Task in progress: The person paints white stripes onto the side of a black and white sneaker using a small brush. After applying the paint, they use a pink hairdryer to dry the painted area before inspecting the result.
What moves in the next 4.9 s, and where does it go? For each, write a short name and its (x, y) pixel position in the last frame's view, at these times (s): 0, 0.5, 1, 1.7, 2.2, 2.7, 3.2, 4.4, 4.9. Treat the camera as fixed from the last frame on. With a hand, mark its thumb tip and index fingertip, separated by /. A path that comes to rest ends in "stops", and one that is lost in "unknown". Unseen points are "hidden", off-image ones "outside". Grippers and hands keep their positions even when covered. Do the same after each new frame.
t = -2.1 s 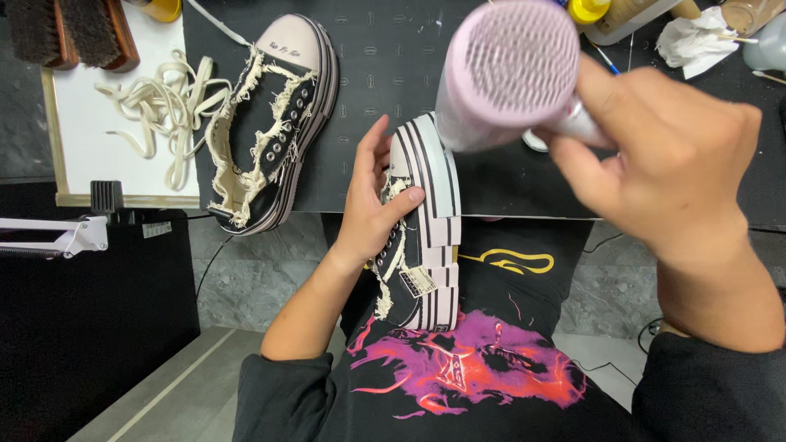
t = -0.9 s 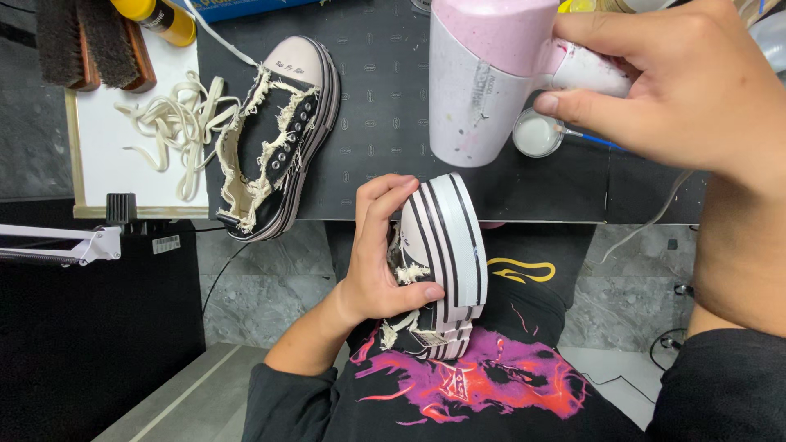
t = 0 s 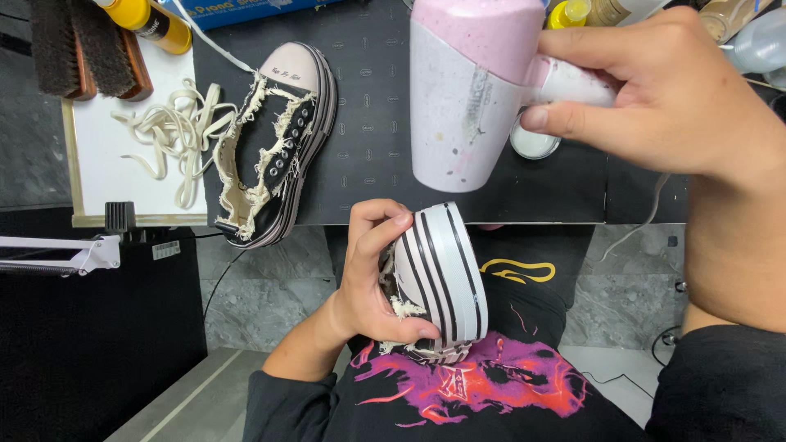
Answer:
black and white platform sneaker: (437, 280) (419, 250) (391, 248) (397, 283) (412, 303) (407, 276) (407, 264) (387, 130) (411, 196)
pink and white hairdryer: (476, 76) (556, 160) (527, 234) (394, 167) (367, 235) (393, 220) (401, 193) (694, 23) (523, 57)
left hand: (438, 332)/(403, 218) (420, 248)/(385, 161) (348, 196)/(333, 173) (325, 200)/(327, 152) (369, 184)/(353, 147) (379, 180)/(363, 145) (372, 203)/(383, 201) (400, 192)/(373, 210) (420, 236)/(393, 253)
right hand: (541, 127)/(536, 58) (562, 179)/(584, 130) (531, 204)/(556, 191) (520, 176)/(458, 111) (465, 172)/(398, 149) (471, 177)/(409, 150) (485, 156)/(429, 118) (656, 89)/outside (622, 147)/outside

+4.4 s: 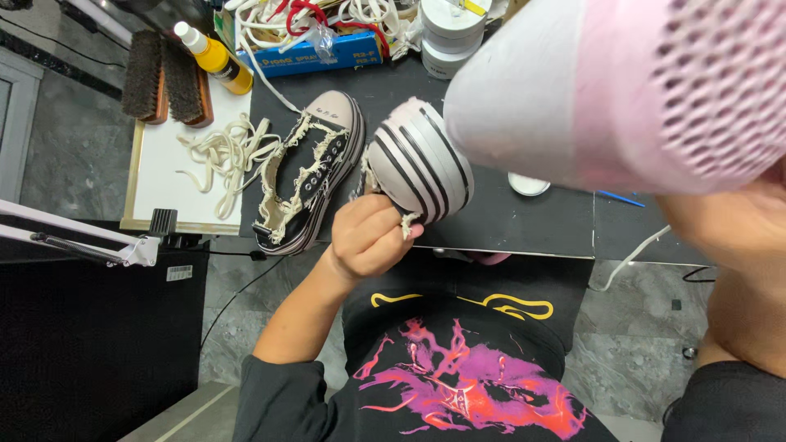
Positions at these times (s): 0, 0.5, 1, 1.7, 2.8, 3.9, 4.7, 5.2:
black and white platform sneaker: (418, 166) (432, 222) (437, 224) (431, 194) (408, 156) (411, 153) (435, 173) (434, 191)
pink and white hairdryer: (626, 92) (520, 103) (519, 106) (552, 91) (539, 269) (524, 278) (659, 96) (533, 56)
left hand: (424, 217)/(400, 228) (437, 257)/(413, 268) (440, 257)/(415, 270) (434, 238)/(410, 249) (411, 207)/(386, 223) (402, 204)/(382, 189) (430, 226)/(414, 212) (425, 233)/(411, 220)
right hand: (610, 133)/(631, 67) (590, 169)/(579, 67) (580, 179)/(579, 67) (590, 155)/(596, 68) (579, 219)/(583, 211) (543, 245)/(560, 244) (662, 155)/(685, 118) (568, 110)/(599, 13)

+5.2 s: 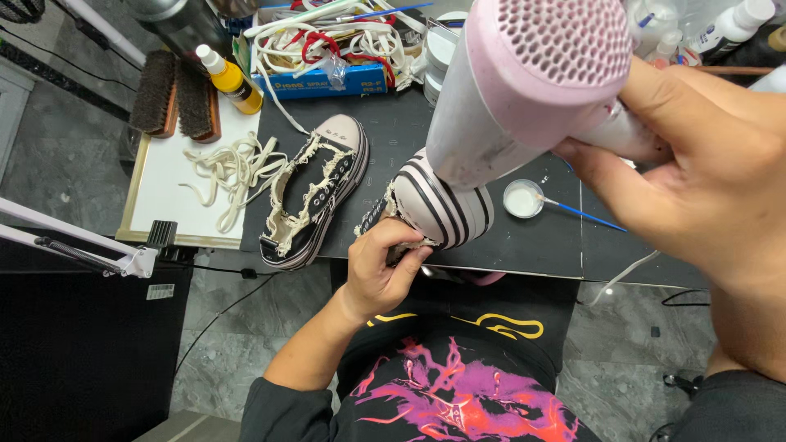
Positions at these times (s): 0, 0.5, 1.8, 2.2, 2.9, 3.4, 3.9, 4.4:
black and white platform sneaker: (436, 206) (426, 194) (374, 191) (379, 190) (396, 180) (438, 196) (448, 209) (423, 192)
pink and white hairdryer: (534, 86) (549, 84) (550, 259) (539, 274) (546, 264) (610, 122) (571, 109) (587, 142)
left hand: (427, 246)/(415, 233) (415, 238)/(403, 225) (361, 238)/(348, 229) (368, 237)/(354, 227) (389, 227)/(377, 217) (433, 243)/(427, 238) (440, 249)/(434, 246) (422, 237)/(417, 231)
right hand: (563, 133)/(589, 54) (576, 132)/(598, 60) (502, 263)/(516, 228) (523, 284)/(543, 243) (536, 252)/(556, 230) (604, 170)/(648, 129) (595, 151)/(621, 97) (592, 178)/(634, 132)

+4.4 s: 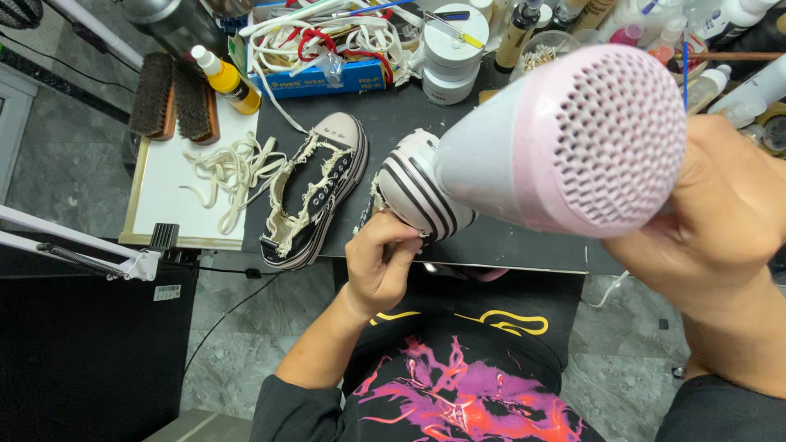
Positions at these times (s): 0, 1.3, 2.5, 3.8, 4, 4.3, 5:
black and white platform sneaker: (415, 190) (405, 212) (434, 272) (445, 286) (450, 283) (459, 289) (459, 296)
pink and white hairdryer: (571, 141) (549, 255) (723, 228) (617, 191) stops
left hand: (415, 236)/(410, 230) (385, 226)/(367, 223) (402, 248)/(393, 237) (445, 298)/(418, 238) (448, 304)/(420, 241) (458, 319)/(435, 244) (460, 343)/(443, 259)
right hand: (580, 175)/(620, 128) (500, 249)/(513, 231) (701, 276)/(730, 260) (484, 303)/(474, 266) (491, 300)/(476, 257) (489, 273)/(466, 240) (485, 303)/(481, 269)

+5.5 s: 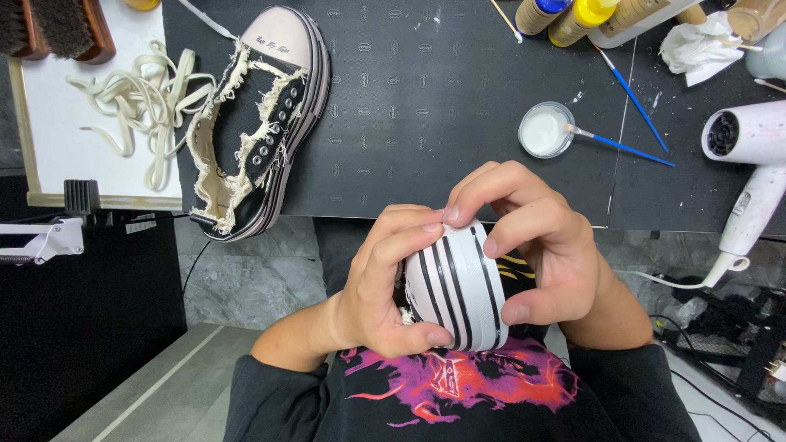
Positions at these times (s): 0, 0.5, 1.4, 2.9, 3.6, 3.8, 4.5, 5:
black and white platform sneaker: (452, 285) (454, 286) (433, 249) (419, 246) (419, 246) (421, 246) (445, 205) (473, 203)
left hand: (448, 339)/(433, 228) (449, 344)/(433, 232) (450, 284)/(402, 175) (422, 243)/(389, 153) (418, 237)/(392, 152) (418, 237)/(392, 152) (451, 275)/(403, 129) (482, 262)/(456, 209)
right hand: (504, 320)/(491, 254) (519, 304)/(513, 263) (500, 260)/(486, 227) (472, 289)/(464, 196) (486, 283)/(461, 199) (478, 272)/(460, 196) (526, 272)/(521, 231) (543, 262)/(543, 245)

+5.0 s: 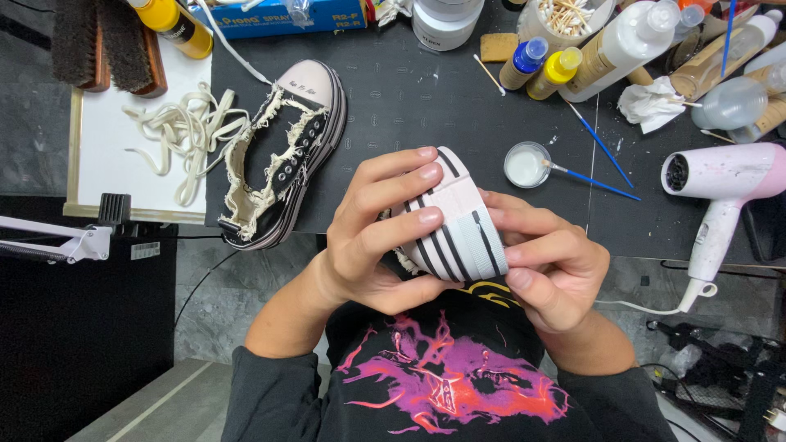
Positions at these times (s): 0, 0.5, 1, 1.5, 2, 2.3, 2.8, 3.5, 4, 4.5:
black and white platform sneaker: (452, 221) (452, 232) (458, 239) (455, 249) (453, 249) (441, 238) (402, 188) (423, 215) (429, 208) (421, 221)
small blue paintbrush: (591, 182) (591, 182) (591, 182) (591, 182) (591, 182) (591, 182) (591, 182) (591, 182) (583, 180) (596, 205)
left hand: (462, 272)/(435, 214) (461, 282)/(450, 245) (462, 286)/(460, 257) (462, 307)/(464, 289) (469, 311)/(475, 313) (487, 321)/(491, 338) (377, 127)/(366, 77) (421, 168)/(398, 113) (420, 177)/(398, 124) (409, 198)/(386, 147)
right hand: (511, 272)/(510, 258) (521, 285)/(519, 273) (533, 287)/(525, 283) (533, 295)/(524, 287) (538, 298)/(528, 290) (546, 296)/(533, 292) (453, 245)/(440, 192) (459, 250)/(455, 219) (584, 190)/(588, 171) (589, 212)/(587, 197)

